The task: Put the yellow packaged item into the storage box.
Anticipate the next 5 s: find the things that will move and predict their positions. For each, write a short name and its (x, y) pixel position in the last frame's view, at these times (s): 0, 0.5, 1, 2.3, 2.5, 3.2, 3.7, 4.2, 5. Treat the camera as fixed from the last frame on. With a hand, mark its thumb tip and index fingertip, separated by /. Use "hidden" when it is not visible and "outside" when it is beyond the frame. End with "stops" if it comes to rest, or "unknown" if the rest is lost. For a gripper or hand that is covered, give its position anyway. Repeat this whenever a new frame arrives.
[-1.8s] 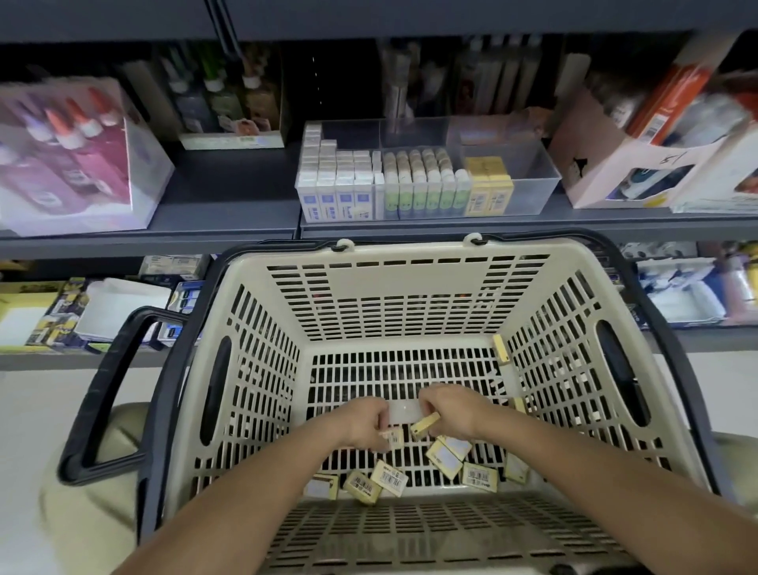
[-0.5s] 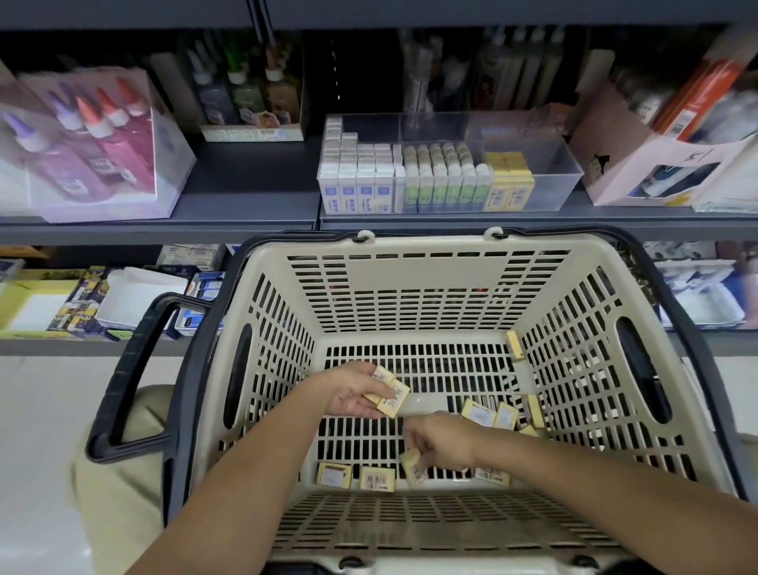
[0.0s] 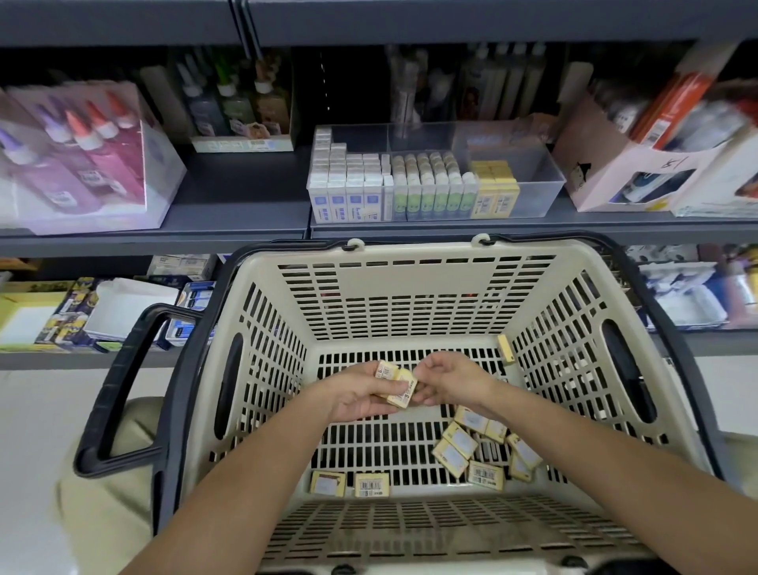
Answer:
yellow packaged eraser: (386, 372) (383, 378) (379, 376) (380, 371) (379, 372) (405, 279) (429, 193) (433, 197) (448, 183)
yellow packaged eraser: hidden hidden hidden hidden hidden (422, 284) (447, 195) (452, 203) (473, 194)
yellow packaged eraser: (459, 440) (451, 443) (423, 411) (402, 388) (402, 387) (441, 291) (473, 197) (476, 201) (530, 160)
yellow packaged eraser: (450, 458) (450, 458) (450, 458) (458, 444) (445, 393) (491, 289) (570, 109) hidden hidden
left hand: (409, 392)/(406, 379) (404, 401)/(401, 386) (403, 401)/(396, 384) (408, 391)/(398, 378) (409, 389)/(396, 376) (446, 296)/(431, 277) (472, 207)/(448, 179) (473, 210)/(452, 185) (480, 185)/(470, 174)
right hand: (413, 373)/(413, 376) (454, 464)/(433, 432) (422, 424)/(416, 409) (464, 451)/(444, 420) (441, 401)/(445, 390) (470, 291)/(457, 274) (551, 135)/(547, 127) (527, 178)/(517, 187) (534, 162)/(534, 157)

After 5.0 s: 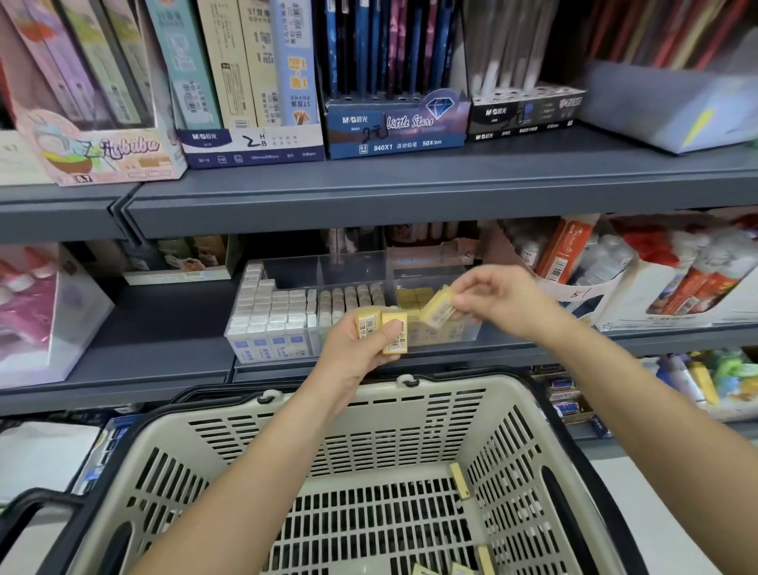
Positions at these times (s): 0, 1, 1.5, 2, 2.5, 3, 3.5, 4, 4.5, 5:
yellow packaged eraser: (368, 324) (376, 327) (372, 329) (375, 329) (381, 331) (393, 332) (392, 331) (427, 313) (452, 272) (453, 287)
yellow packaged eraser: (394, 333) (393, 329) (396, 336) (399, 338) (404, 338) (454, 278) (449, 298) hidden hidden hidden
yellow packaged eraser: hidden (407, 339) (448, 294) (450, 306) (451, 314) (453, 323) stops
left hand: (399, 325)/(390, 312) (410, 330)/(397, 317) (398, 322)/(394, 317) (398, 323)/(394, 319) (400, 336)/(402, 321) (407, 337)/(410, 325) (404, 343)/(407, 322) (397, 347)/(398, 332) (370, 378)/(373, 365) (370, 378)/(374, 365)
right hand: (448, 302)/(447, 298) (415, 318)/(407, 313) (466, 284)/(466, 282) (453, 295)/(448, 295) (414, 318)/(408, 313) (471, 270)/(463, 262) (456, 285)/(448, 289) (439, 303)/(436, 300) (465, 263)/(459, 259) (451, 280)/(450, 274)

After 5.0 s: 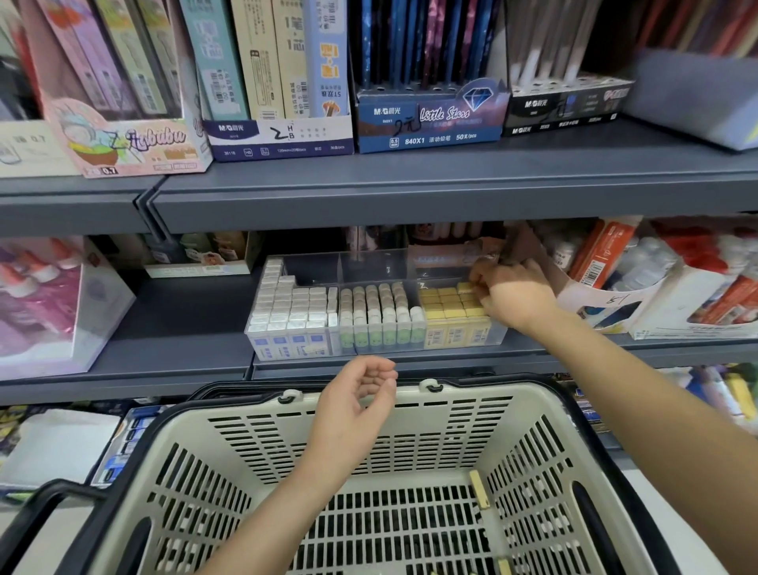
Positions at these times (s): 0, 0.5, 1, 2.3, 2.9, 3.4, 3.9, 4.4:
yellow packaged eraser: hidden hidden outside outside (334, 548) (332, 543) (333, 544) (319, 486)
yellow packaged eraser: hidden hidden outside outside outside outside outside (332, 519)
yellow packaged eraser: hidden outside outside outside outside (366, 543) (365, 549) (360, 482)
yellow packaged eraser: hidden outside outside outside outside outside outside (397, 487)
left hand: (392, 382)/(397, 369) (360, 487)/(364, 471) outside (360, 543)/(377, 564) (366, 565)/(367, 542) (369, 553)/(363, 523) (368, 556)/(361, 527) (365, 493)/(359, 461)
right hand: (476, 281)/(475, 274) (453, 339)/(444, 332) outside (365, 548)/(366, 541) outside/(406, 563) (422, 560)/(429, 562) outside (408, 493)/(395, 470)

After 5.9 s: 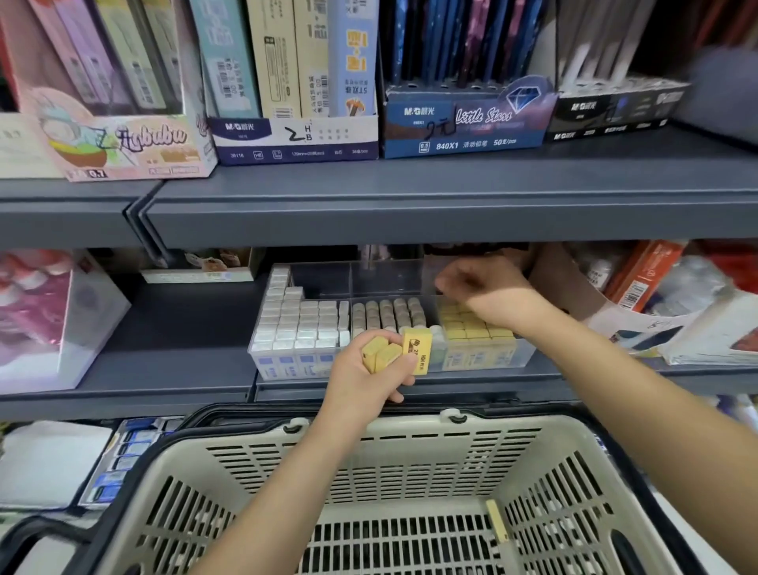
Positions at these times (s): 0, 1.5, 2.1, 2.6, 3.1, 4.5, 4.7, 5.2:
yellow packaged eraser: (374, 351) (372, 355) (374, 358) (372, 349) (394, 353) (440, 278) (441, 285) (444, 291)
yellow packaged eraser: (386, 359) (400, 362) (407, 360) (457, 287) (444, 291) hidden hidden hidden
yellow packaged eraser: (416, 352) (444, 295) hidden hidden hidden hidden hidden hidden
left hand: (413, 357)/(404, 342) (404, 353)/(403, 351) (403, 359)/(408, 345) (391, 360)/(387, 346) (406, 363)/(410, 347) (428, 423)/(409, 406) (428, 420)/(408, 409) (422, 445)/(425, 417)
right hand: (431, 284)/(429, 290) (450, 280)/(438, 287) (406, 338)/(399, 337) (472, 275)/(465, 268) (442, 276)/(434, 277) (448, 270)/(440, 270) (448, 274)/(436, 275) (496, 364)/(490, 351)

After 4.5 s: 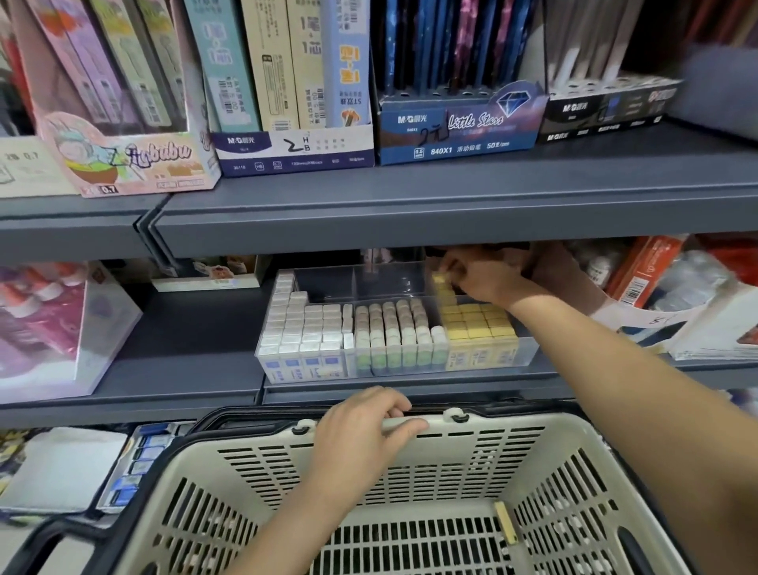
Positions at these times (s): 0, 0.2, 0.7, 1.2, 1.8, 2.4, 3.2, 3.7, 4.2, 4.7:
yellow packaged eraser: (506, 522) (506, 522) (506, 522) (510, 534) (519, 554) (492, 537) (493, 545) (493, 545) (477, 537) (464, 531)
left hand: (431, 423)/(413, 406) (431, 419)/(412, 409) (426, 444)/(428, 417) outside outside (462, 535)/(481, 509) outside outside outside/(399, 530) (427, 566)/(435, 538)
right hand: (450, 272)/(441, 272) (450, 275)/(438, 277) (496, 363)/(491, 351) outside/(515, 570) outside/(511, 561) (554, 567)/(510, 542) (541, 563)/(511, 551) outside/(499, 560) outside/(465, 531) (477, 532)/(466, 523)

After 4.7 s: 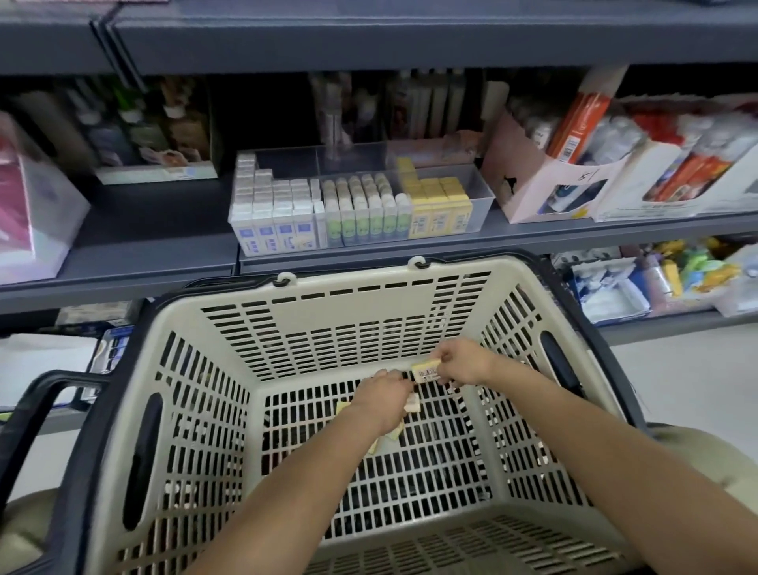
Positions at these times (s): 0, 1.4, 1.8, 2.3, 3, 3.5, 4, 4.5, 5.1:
yellow packaged eraser: (426, 371) (429, 133) (400, 159) stops
yellow packaged eraser: (411, 403) (407, 166) (397, 175) (391, 194) (430, 148) (427, 176) stops
yellow packaged eraser: (394, 430) (394, 430) (394, 430) (394, 430) (394, 430) (394, 430) (394, 430) (377, 430) (355, 441)
yellow packaged eraser: (373, 447) (373, 447) (373, 447) (373, 447) (373, 447) (373, 447) (373, 447) (373, 447) (353, 453)
left hand: (397, 403)/(403, 386) (397, 233)/(399, 214) (392, 236)/(395, 213) (391, 227)/(388, 203) (378, 238)/(382, 237) (370, 241)/(382, 239) (356, 356)/(361, 353) (351, 430)/(343, 403) (338, 436)/(332, 401)
right hand: (437, 369)/(428, 366) (435, 123)/(442, 116) (406, 149)/(406, 149) (385, 176)/(382, 182) (429, 147)/(423, 149) (435, 145)/(420, 158) (386, 328)/(383, 334) (378, 451)/(375, 415) (354, 462)/(359, 425)

